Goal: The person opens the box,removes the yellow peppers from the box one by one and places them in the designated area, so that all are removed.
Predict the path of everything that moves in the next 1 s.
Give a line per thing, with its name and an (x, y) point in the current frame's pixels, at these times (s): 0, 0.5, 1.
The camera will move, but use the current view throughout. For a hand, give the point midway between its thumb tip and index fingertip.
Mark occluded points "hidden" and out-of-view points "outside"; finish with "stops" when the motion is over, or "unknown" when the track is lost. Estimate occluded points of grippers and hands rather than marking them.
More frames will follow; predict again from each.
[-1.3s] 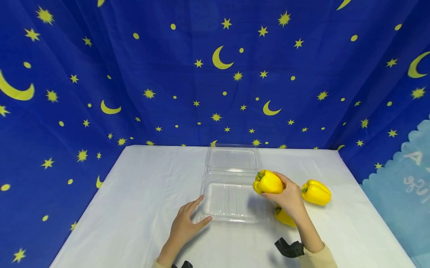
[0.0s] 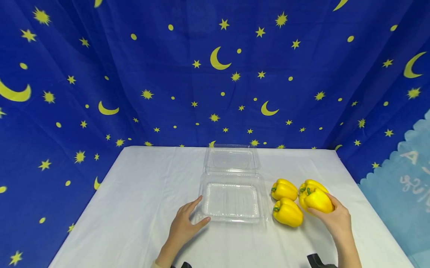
yellow bell pepper: (318, 201) (322, 214) (319, 218)
right hand: (318, 201) (324, 214) (321, 218)

